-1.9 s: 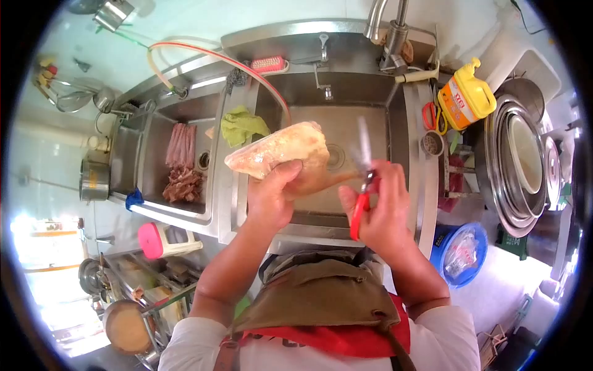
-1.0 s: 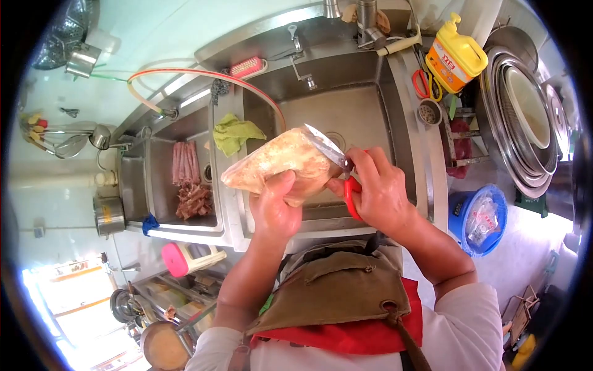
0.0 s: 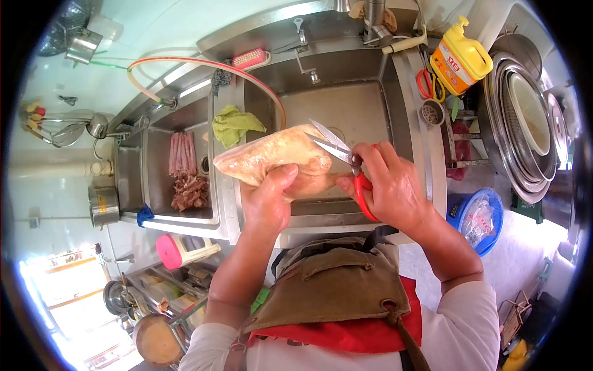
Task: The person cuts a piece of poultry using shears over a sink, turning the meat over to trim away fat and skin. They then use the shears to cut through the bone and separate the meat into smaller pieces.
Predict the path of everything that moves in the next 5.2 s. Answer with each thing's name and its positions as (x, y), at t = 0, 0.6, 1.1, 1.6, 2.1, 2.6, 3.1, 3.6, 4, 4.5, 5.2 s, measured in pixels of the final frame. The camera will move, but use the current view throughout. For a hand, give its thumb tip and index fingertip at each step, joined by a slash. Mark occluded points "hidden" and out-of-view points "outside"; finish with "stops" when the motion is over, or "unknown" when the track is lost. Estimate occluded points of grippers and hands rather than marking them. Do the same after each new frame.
raw poultry leg quarter: (285, 157) (274, 153) (285, 158) (297, 156) (290, 155) (290, 158) (269, 197) (269, 206) (271, 210) (266, 210) (262, 213)
red-handled kitchen shears: (354, 160) (361, 160) (348, 173) (344, 171) (352, 153) (321, 115) (334, 142) (345, 150) (347, 156) (343, 169) (335, 162)
left hand: (287, 169)/(287, 137) (264, 159)/(274, 132) (261, 155)/(297, 125) (287, 165)/(300, 123) (281, 165)/(296, 131) (290, 180)/(289, 153) (259, 192)/(272, 175) (256, 207)/(274, 187) (256, 210)/(275, 192) (253, 203)/(269, 191) (254, 207)/(269, 199)
right hand: (345, 178)/(360, 156) (352, 177)/(360, 149) (349, 190)/(346, 167) (349, 184)/(350, 175) (357, 165)/(354, 145) (297, 142)/(299, 110) (359, 144)/(320, 127) (367, 145)/(334, 134) (368, 148)/(339, 135) (357, 181)/(332, 163) (356, 166)/(330, 149)

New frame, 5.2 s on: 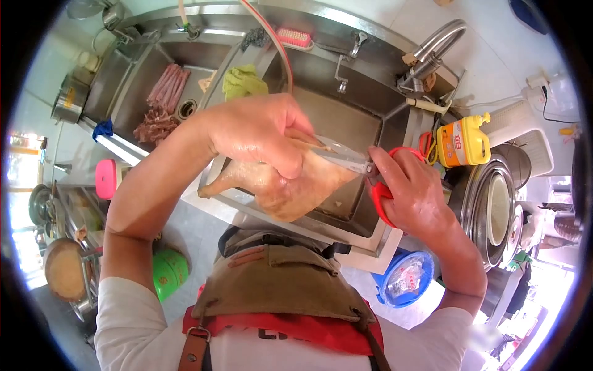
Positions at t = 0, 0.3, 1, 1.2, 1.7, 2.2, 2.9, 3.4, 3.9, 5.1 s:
raw poultry leg quarter: (295, 183) (294, 182) (292, 174) (294, 175) (298, 168) (265, 125) (312, 133) (283, 188) (205, 164) (163, 123)
red-handled kitchen shears: (370, 169) (369, 170) (387, 171) (398, 163) (391, 182) (347, 204) (343, 184) (364, 176) (301, 148) (203, 127)
left hand: (294, 173)/(305, 172) (292, 171)/(299, 169) (286, 171)/(303, 156) (288, 170)/(303, 155) (290, 171)/(304, 142) (240, 82)/(261, 95) (277, 138)/(310, 97) (227, 195)/(291, 136) (169, 219)/(176, 115) (156, 143)/(174, 101)
right hand: (380, 180)/(377, 157) (381, 186)/(374, 162) (368, 192)/(369, 167) (389, 179)/(395, 148) (379, 203)/(370, 178) (341, 198)/(344, 199) (334, 174)/(332, 163) (337, 205)/(325, 152) (265, 181)/(269, 115) (224, 137)/(198, 99)

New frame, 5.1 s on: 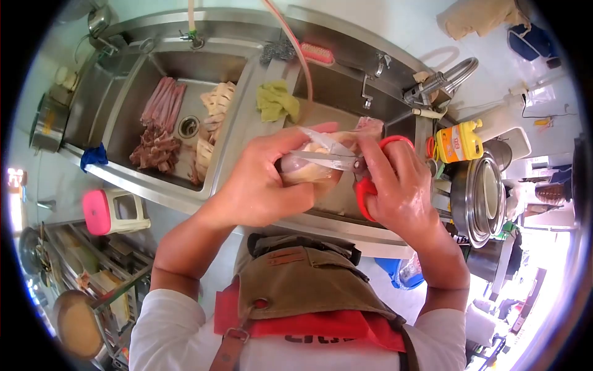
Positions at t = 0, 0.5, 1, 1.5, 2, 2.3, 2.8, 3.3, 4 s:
raw poultry leg quarter: (324, 161) (327, 141) (340, 114) (350, 126) (351, 142) (346, 140) (327, 149) (321, 156) (325, 140)
red-handled kitchen shears: (358, 164) (388, 156) (347, 207) (361, 146) (410, 132) (414, 126) (418, 107) (424, 106) (417, 114)
left hand: (319, 184)/(333, 136) (315, 161)/(328, 123) (326, 130)/(339, 121) (335, 141)/(345, 130) (333, 160)/(345, 155) (324, 159)/(333, 153) (296, 175)/(300, 150) (290, 185)/(295, 152) (309, 169)/(316, 160)
right hand: (372, 172)/(365, 139) (378, 149)/(381, 129) (342, 203)/(344, 206) (354, 155)/(351, 148) (387, 154)/(389, 125) (381, 143)/(391, 113) (380, 130)/(388, 93) (387, 126)/(394, 96) (364, 134)/(389, 95)

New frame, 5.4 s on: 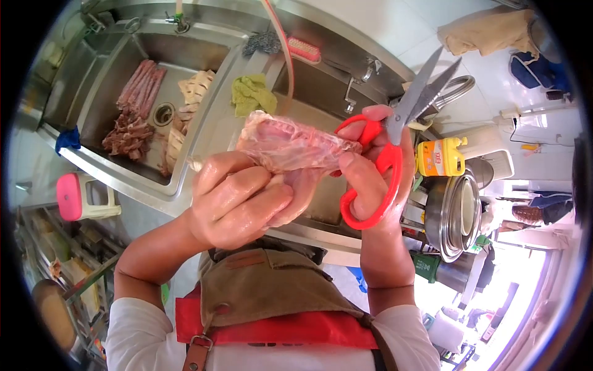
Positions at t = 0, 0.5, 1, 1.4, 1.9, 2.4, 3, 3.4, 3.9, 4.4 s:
raw poultry leg quarter: (293, 156) (321, 135) (319, 137) (317, 141) (307, 135) (312, 139) (319, 152) (303, 163) (297, 163) (282, 174)
red-handled kitchen shears: (394, 128) (387, 118) (371, 123) (319, 186) (334, 167) (340, 169) (340, 142) (333, 149) (316, 176) (305, 186)
left hand: (274, 181)/(283, 187) (304, 162)/(315, 151) (304, 149)/(313, 132) (309, 155)/(319, 148) (303, 146)/(313, 143) (307, 153)/(320, 147) (324, 169)/(330, 154) (309, 150)/(308, 151) (300, 154)/(297, 156) (284, 165)/(283, 169)
right hand: (341, 153)/(365, 110) (354, 140)/(365, 107) (347, 130)/(353, 114) (317, 183)/(319, 188) (335, 177)/(338, 159) (339, 178)/(339, 163) (329, 147)/(329, 140) (326, 153)/(325, 148) (322, 182)/(316, 173) (305, 189)/(303, 188)

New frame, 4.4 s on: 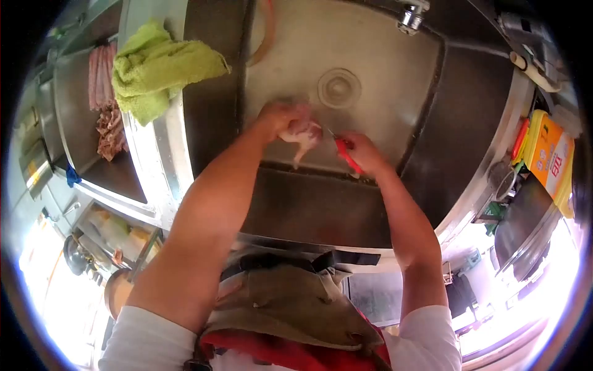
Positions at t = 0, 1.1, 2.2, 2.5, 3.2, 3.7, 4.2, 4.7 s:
raw poultry leg quarter: (300, 128) (294, 130) (297, 129) (305, 155) (296, 219) (296, 219) (305, 202) (309, 187)
red-handled kitchen shears: (339, 143) (331, 130) (337, 147) (361, 146) (383, 197) (371, 221) (376, 206) (353, 187)
left hand: (301, 115)/(302, 117) (294, 115)/(292, 116) (293, 119)/(296, 120) (297, 138)/(309, 135) (290, 207)/(307, 182) (293, 204)/(305, 180) (298, 184)/(310, 169) (296, 171)/(307, 162)
right hand: (339, 150)/(337, 146) (331, 133)/(328, 129) (344, 149)/(345, 138) (360, 168)/(361, 135) (395, 219)/(395, 186) (377, 249)/(377, 215) (363, 231)/(359, 200) (347, 206)/(343, 191)

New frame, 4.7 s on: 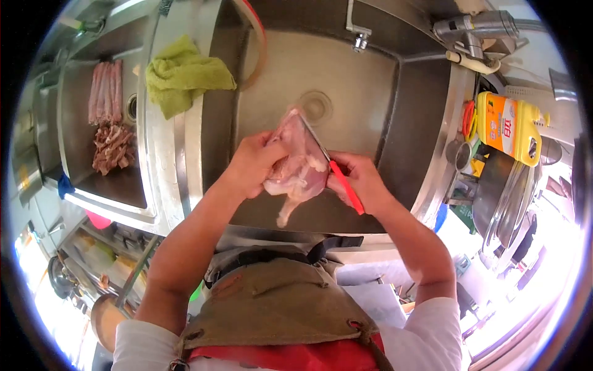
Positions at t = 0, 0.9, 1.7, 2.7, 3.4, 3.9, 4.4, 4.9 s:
raw poultry leg quarter: (298, 161) (282, 155) (278, 158) (289, 165) (284, 184) (273, 210) (273, 213) (268, 218)
red-handled kitchen shears: (331, 163) (315, 152) (306, 151) (335, 123) (338, 137) (336, 173) (351, 179) (332, 186)
left hand: (289, 147)/(295, 145) (279, 146)/(276, 151) (274, 144)/(272, 152) (285, 152)/(290, 148) (278, 191)/(284, 173) (256, 208)/(281, 177) (258, 217)/(280, 186) (255, 212)/(279, 182)
right hand: (328, 177)/(324, 169) (318, 158)/(315, 153) (304, 156)/(302, 155) (319, 139)/(323, 123) (304, 153)/(323, 124) (339, 192)/(335, 149) (341, 192)/(343, 161) (340, 202)/(338, 162)

